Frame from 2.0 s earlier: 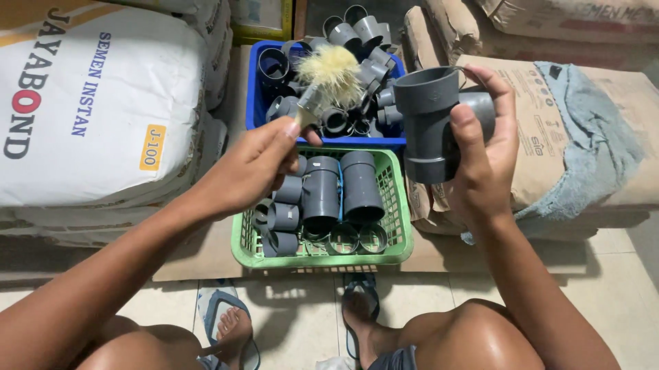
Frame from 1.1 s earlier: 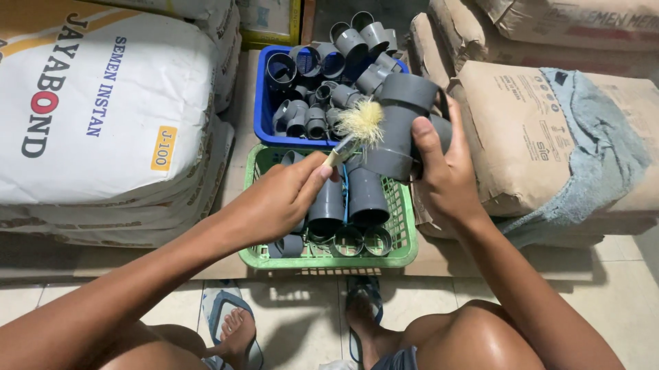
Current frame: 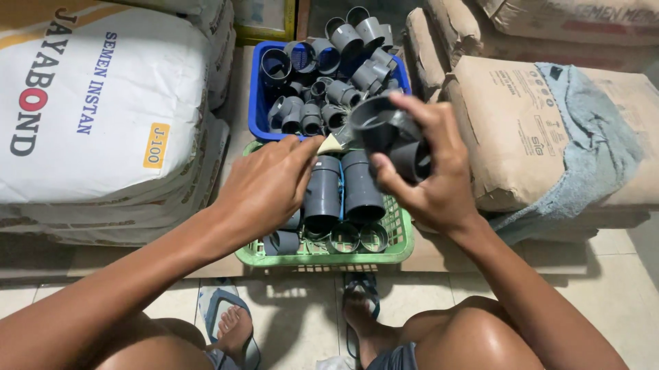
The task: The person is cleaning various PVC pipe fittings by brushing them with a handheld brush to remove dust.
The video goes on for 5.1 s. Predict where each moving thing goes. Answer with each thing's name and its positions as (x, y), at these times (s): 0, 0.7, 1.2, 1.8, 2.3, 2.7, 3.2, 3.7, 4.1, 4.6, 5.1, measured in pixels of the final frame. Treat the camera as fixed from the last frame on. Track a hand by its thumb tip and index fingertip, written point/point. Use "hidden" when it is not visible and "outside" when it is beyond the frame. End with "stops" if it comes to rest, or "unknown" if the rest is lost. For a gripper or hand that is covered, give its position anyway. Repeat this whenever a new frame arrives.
grey PVC tee fitting: (391, 137) (362, 129) (336, 116) (363, 139) (366, 101) (358, 113) (337, 139) (303, 136) (289, 139) (302, 143) (301, 131)
paintbrush with cream and red handle: (334, 142) (349, 117) (354, 67) (401, 93) (513, 109) (541, 117) (453, 137) (400, 137) (377, 160) (394, 158) (374, 140)
left hand: (314, 163)/(321, 139) (358, 124)/(367, 115) (328, 88)/(358, 116) (364, 115)/(387, 130) (378, 80)/(378, 90) (367, 100)/(363, 100) (350, 124)/(343, 105) (302, 117)/(308, 113) (287, 121)/(295, 117) (298, 121)/(308, 115) (299, 114)/(309, 112)
right hand: (380, 160)/(399, 100) (369, 132)/(378, 82) (383, 101)/(357, 75) (367, 133)/(369, 108) (502, 90)/(461, 99) (553, 106)/(498, 71) (446, 139)/(432, 103) (389, 148)/(377, 111) (374, 177)/(352, 139) (389, 173)/(393, 133) (384, 163)/(366, 142)

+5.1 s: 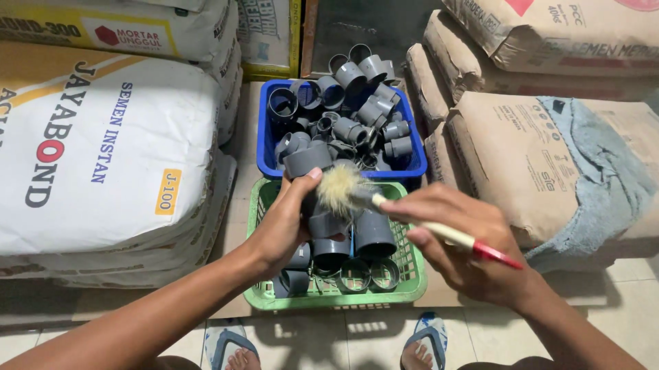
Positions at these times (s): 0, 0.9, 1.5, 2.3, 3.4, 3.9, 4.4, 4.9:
grey PVC tee fitting: (317, 187) (315, 185) (339, 196) (333, 190) (323, 204) (327, 213) (332, 189) (360, 204)
paintbrush with cream and red handle: (396, 209) (397, 213) (428, 219) (416, 206) (386, 223) (395, 215) (444, 219) (399, 195)
left hand: (317, 173)/(324, 166) (314, 170)/(319, 159) (347, 178)/(346, 167) (353, 210)/(349, 159) (341, 222)/(338, 169) (338, 239)/(341, 187) (340, 182)/(339, 170) (380, 222)/(373, 193)
right hand: (409, 233)/(388, 209) (415, 232)/(389, 214) (447, 229)/(421, 219) (430, 225)/(411, 206) (396, 243)/(374, 232) (410, 232)/(386, 216) (481, 226)/(438, 216) (400, 235)/(389, 201)

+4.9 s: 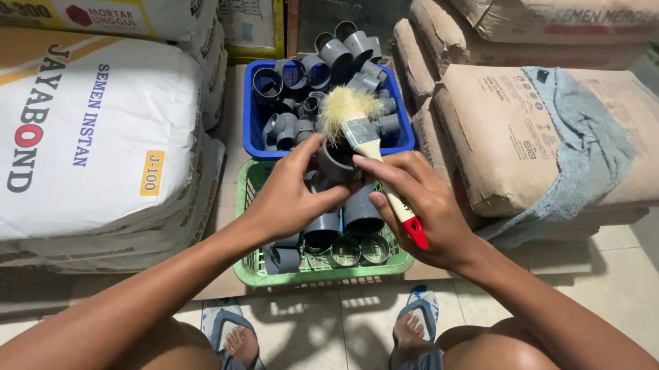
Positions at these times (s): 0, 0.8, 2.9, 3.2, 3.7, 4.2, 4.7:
grey PVC tee fitting: (336, 168) (315, 147) (324, 155) (331, 159) (326, 154) (318, 151) (328, 149)
paintbrush with cream and red handle: (371, 154) (414, 158) hidden (521, 279) (393, 205) (387, 175) (433, 157)
left hand: (355, 184)/(349, 157) (318, 138)/(314, 125) (352, 157)/(323, 130) (340, 153)/(325, 131) (324, 141)/(328, 139) (316, 135)/(322, 123) (345, 162)/(330, 132)
right hand: (373, 194)/(360, 160) (443, 175)/(409, 161) unknown

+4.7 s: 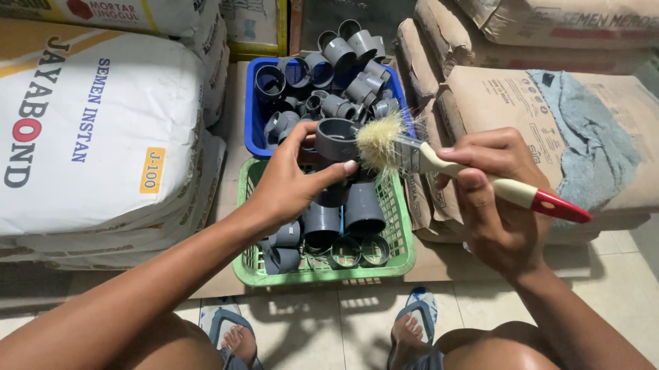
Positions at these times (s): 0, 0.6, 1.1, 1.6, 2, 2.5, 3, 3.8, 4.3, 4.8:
grey PVC tee fitting: (334, 152) (328, 150) (323, 143) (321, 146) (311, 135) (310, 143) (292, 129) (312, 142) (314, 148) (322, 160)
paintbrush with cream and red handle: (443, 164) (478, 137) (414, 173) (370, 234) (373, 228) (370, 214) (377, 206) (416, 166) (428, 145) (429, 150)
left hand: (351, 166)/(335, 135) (311, 137)/(321, 121) (322, 132)/(321, 119) (316, 127)/(308, 124) (304, 119)/(285, 120) (294, 122)/(286, 131) (279, 109)/(273, 114) (305, 123)/(313, 131) (310, 128)/(316, 135) (321, 135)/(302, 118)
right hand: (470, 174)/(449, 156) (515, 162)/(498, 131) (439, 194)/(425, 179) (382, 260)/(368, 238) (387, 258)/(373, 242) (380, 243)/(373, 227) (403, 251)/(380, 238) (459, 172)/(433, 170) (496, 152)/(463, 151) (503, 155)/(472, 150)

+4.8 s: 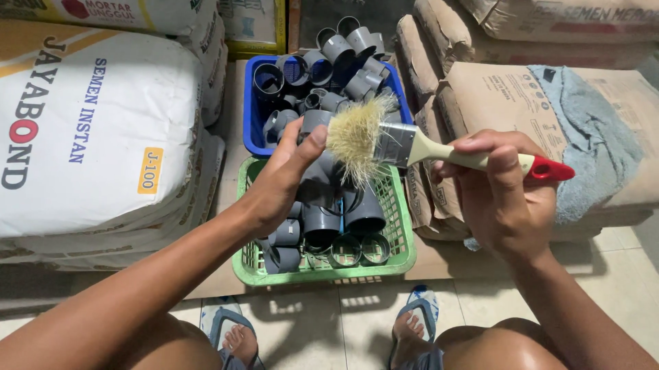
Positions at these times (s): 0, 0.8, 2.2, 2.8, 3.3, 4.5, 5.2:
grey PVC tee fitting: (319, 159) (330, 155) (359, 180) (313, 146) (324, 145) (315, 144) (307, 140)
paintbrush with cream and red handle: (427, 149) (422, 139) (384, 198) (437, 158) (438, 142) (424, 157) (401, 176)
left hand: (317, 135)/(300, 117) (357, 175)/(335, 124) (342, 203)/(380, 153) (325, 167)/(318, 119) (318, 171)/(330, 119) (327, 137)/(316, 115) (302, 116)/(307, 105)
right hand: (502, 154)/(471, 149) (473, 154)/(447, 148) (391, 216)/(374, 203) (474, 188)/(453, 172) (476, 180)/(461, 167) (455, 182)/(460, 175) (437, 204)/(430, 189)

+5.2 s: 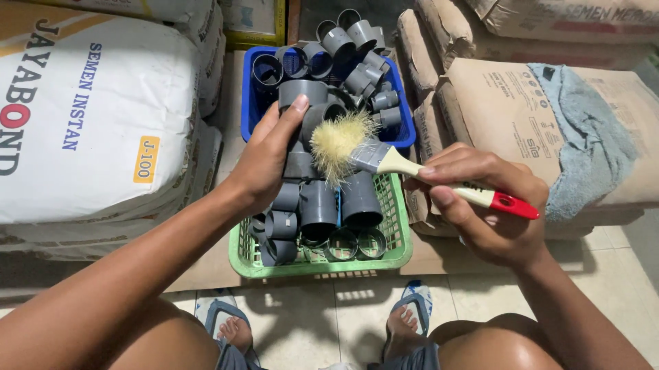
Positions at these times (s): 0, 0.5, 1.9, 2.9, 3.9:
grey PVC tee fitting: (306, 128) (317, 134) (308, 151) (331, 146) (349, 202)
paintbrush with cream and red handle: (402, 164) (422, 151) (398, 131) (441, 153) (419, 159)
left hand: (302, 103)/(306, 93) (314, 109)/(325, 100) (321, 150)/(318, 127) (338, 135)/(338, 122) (350, 197)/(369, 191)
right hand: (437, 193)/(430, 178) (459, 172)/(451, 160) (429, 179)/(412, 146) (486, 163)/(457, 158) (433, 143)/(410, 159)

